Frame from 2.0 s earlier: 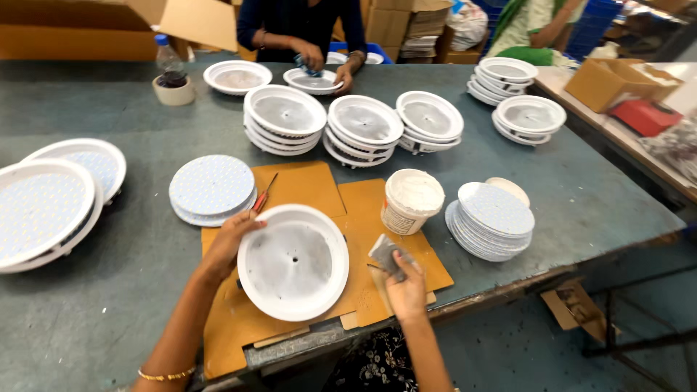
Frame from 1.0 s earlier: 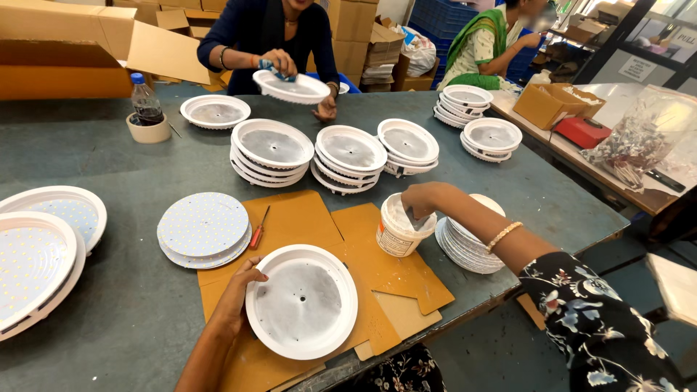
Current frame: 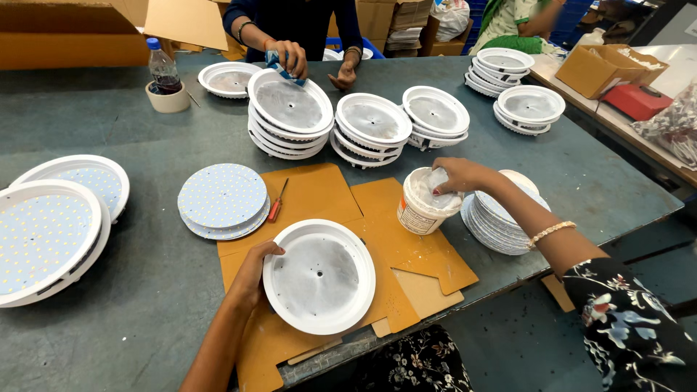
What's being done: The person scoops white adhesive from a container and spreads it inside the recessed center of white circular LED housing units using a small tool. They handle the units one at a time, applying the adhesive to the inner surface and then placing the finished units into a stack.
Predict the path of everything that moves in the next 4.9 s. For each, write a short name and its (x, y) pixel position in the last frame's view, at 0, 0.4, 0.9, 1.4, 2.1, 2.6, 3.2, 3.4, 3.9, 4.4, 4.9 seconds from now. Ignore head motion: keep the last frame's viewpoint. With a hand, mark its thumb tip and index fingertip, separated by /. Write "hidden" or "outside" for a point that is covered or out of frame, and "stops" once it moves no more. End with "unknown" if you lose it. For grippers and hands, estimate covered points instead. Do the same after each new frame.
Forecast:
white round LED housing: (319, 277) (320, 282) (314, 268) (306, 265) (305, 268) (311, 270) (319, 298) (324, 312) (336, 320) (337, 307) (344, 294)
small gray scraper: (438, 181) (440, 167) (440, 186) (444, 168) (332, 239) (326, 264) (334, 286) (333, 299) (363, 272) (352, 286) (354, 334)
left hand: (278, 248)/(285, 252) (283, 251)/(290, 255) (274, 248)/(292, 243) (263, 231)/(282, 227) (265, 238)/(285, 232) (269, 241)/(287, 241) (293, 268)/(296, 251) (298, 292)/(287, 250) (318, 293)/(312, 255) (329, 267)/(324, 241) (321, 252)/(328, 236)
right hand: (436, 194)/(434, 171) (431, 180)/(439, 166) (437, 191)/(433, 169) (434, 180)/(443, 165) (332, 248)/(325, 229) (338, 298)/(325, 268) (353, 323)/(336, 294) (353, 337)/(337, 307) (354, 264)/(353, 273) (342, 293)/(333, 274) (374, 345)/(346, 341)

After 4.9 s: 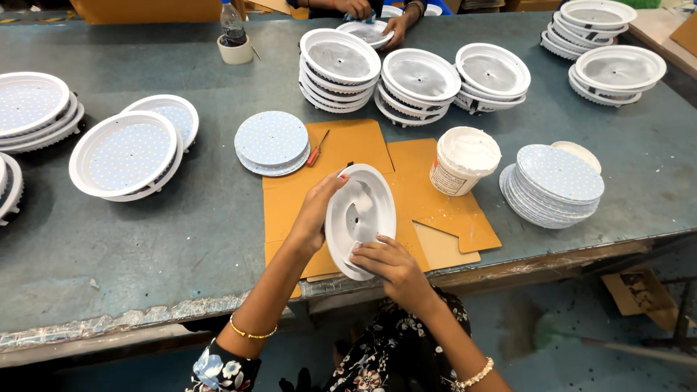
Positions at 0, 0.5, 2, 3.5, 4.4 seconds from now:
white round LED housing: (359, 221) (362, 223) (356, 236) (360, 227) (361, 228)
small gray scraper: (363, 254) (379, 226) (365, 208) (349, 244) (385, 220)
left hand: (342, 180)/(352, 170) (348, 189)/(349, 172) (341, 212)/(333, 188) (336, 205)/(336, 185) (343, 202)/(338, 183)
right hand: (380, 267)/(354, 256) (390, 238)/(381, 223) (371, 217)/(366, 198) (358, 254)/(347, 238) (384, 222)/(379, 209)

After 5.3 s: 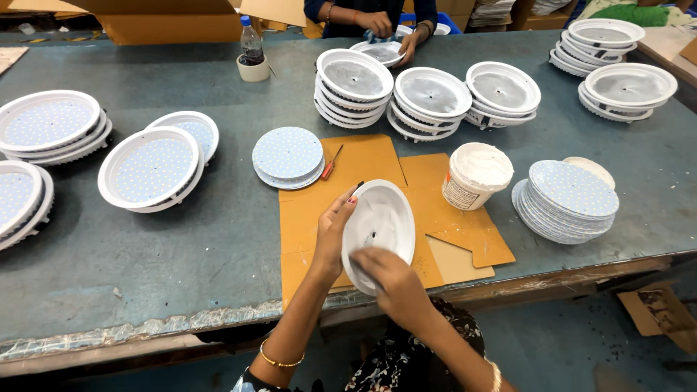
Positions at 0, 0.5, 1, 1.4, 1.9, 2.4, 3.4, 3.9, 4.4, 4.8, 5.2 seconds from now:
small gray scraper: (364, 268) (392, 215) (407, 237) (394, 277) (381, 276) (379, 271) (407, 249) (404, 246) (418, 239) (514, 135) (495, 153)
round LED circuit board: (288, 152) (288, 152) (288, 152) (288, 152) (288, 152) (288, 152) (289, 153) (280, 130) (318, 156) (327, 159) (339, 161)
left hand: (352, 202)/(360, 188) (355, 203)/(359, 188) (361, 212)/(361, 192) (360, 211)/(360, 192) (365, 219)/(359, 198) (336, 203)/(347, 193) (321, 161)/(284, 133) (280, 113)/(280, 114) (270, 148)/(307, 135) (281, 150)/(319, 137) (293, 149)/(333, 139)
right hand: (377, 276)/(357, 255) (401, 223)/(392, 205) (408, 242)/(400, 227) (400, 284)/(390, 265) (377, 279)/(373, 262) (400, 285)/(373, 263) (405, 253)/(396, 239) (405, 252)/(396, 237) (417, 245)/(411, 227) (518, 140)/(518, 131) (498, 156)/(497, 148)

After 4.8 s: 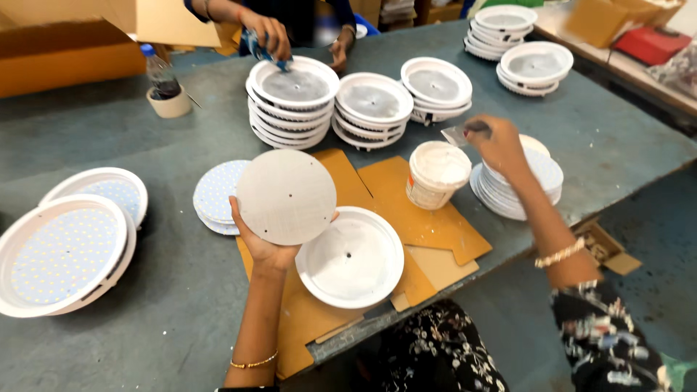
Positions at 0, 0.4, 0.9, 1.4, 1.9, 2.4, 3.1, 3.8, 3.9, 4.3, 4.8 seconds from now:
small gray scraper: (463, 133) (445, 151) (450, 156) (450, 127) (360, 172) (315, 222) (345, 192) (340, 242) (348, 202) (356, 224) (369, 218)
round LED circuit board: (286, 197) (300, 197) (313, 204) (340, 223) (324, 222) (315, 215) (315, 221) stops
left hand: (230, 200)/(270, 173) (244, 194)/(286, 171) (261, 198)/(307, 177) (297, 208)/(344, 198) (284, 213)/(329, 196) (286, 215)/(320, 211) (306, 220)/(323, 193) (281, 209)/(324, 198) (284, 208)/(329, 198) (281, 207)/(327, 197) (284, 211)/(328, 200)
right hand: (468, 138)/(465, 128) (449, 153)/(445, 146) (455, 157)/(449, 152) (454, 128)/(448, 122) (368, 171)/(363, 163) (324, 251)/(313, 227) (337, 199)/(337, 188) (355, 238)/(334, 230) (355, 205)/(335, 196) (366, 224)/(346, 212) (370, 225)/(359, 208)

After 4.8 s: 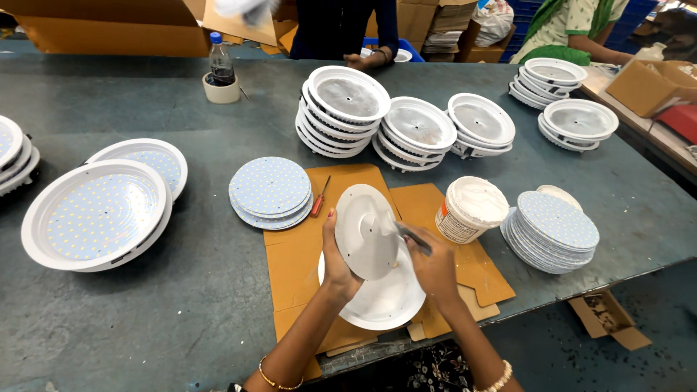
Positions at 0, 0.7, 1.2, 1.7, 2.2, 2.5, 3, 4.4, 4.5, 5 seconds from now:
small gray scraper: (409, 235) (387, 266) (378, 265) (375, 217) (386, 225) (369, 260) (373, 206) (384, 236) (378, 233) (362, 279)
left hand: (329, 212)/(372, 209) (321, 227)/(352, 215) (341, 244)/(347, 217) (339, 236)/(354, 215) (328, 232)/(355, 219) (329, 236)/(355, 231) (333, 225)/(357, 211) (322, 215)/(358, 207) (320, 216)/(353, 207) (313, 217)/(340, 200)
right hand: (409, 242)/(401, 223) (389, 277)/(380, 253) (373, 265)/(371, 259) (378, 224)/(370, 204) (387, 229)/(380, 215) (372, 268)/(365, 250) (380, 212)/(372, 194) (390, 242)/(383, 224) (381, 252)/(376, 237) (371, 288)/(358, 256)

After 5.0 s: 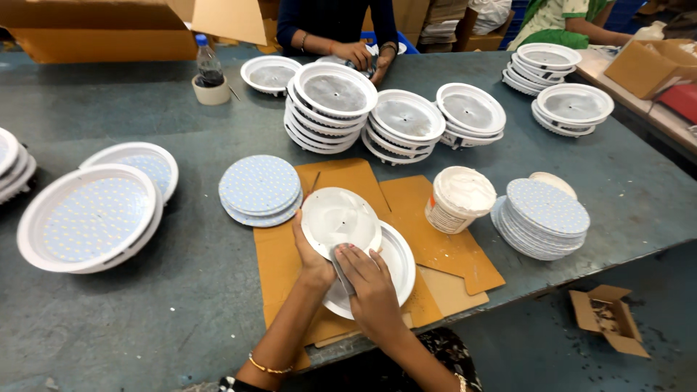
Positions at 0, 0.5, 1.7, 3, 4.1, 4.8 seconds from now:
white round LED housing: (368, 270) (368, 270) (368, 270) outside hidden (77, 286)
small gray scraper: (341, 270) (443, 252) (437, 258) (427, 256) (430, 259) (444, 252)
round LED circuit board: (341, 224) (350, 216) (355, 264) outside hidden (73, 287)
white round LED housing: (335, 89) (335, 89) (335, 89) (335, 89) (331, 84) (361, 208)
left hand: (295, 211)/(323, 194) (357, 252)/(352, 199) (302, 263)/(277, 251) outside (343, 108)/(346, 108) (357, 225)/(366, 212)
right hand: (350, 279)/(337, 248) (448, 255)/(441, 247) (447, 257)/(431, 260) (429, 250)/(419, 244) (440, 257)/(429, 256) (453, 250)/(438, 251)

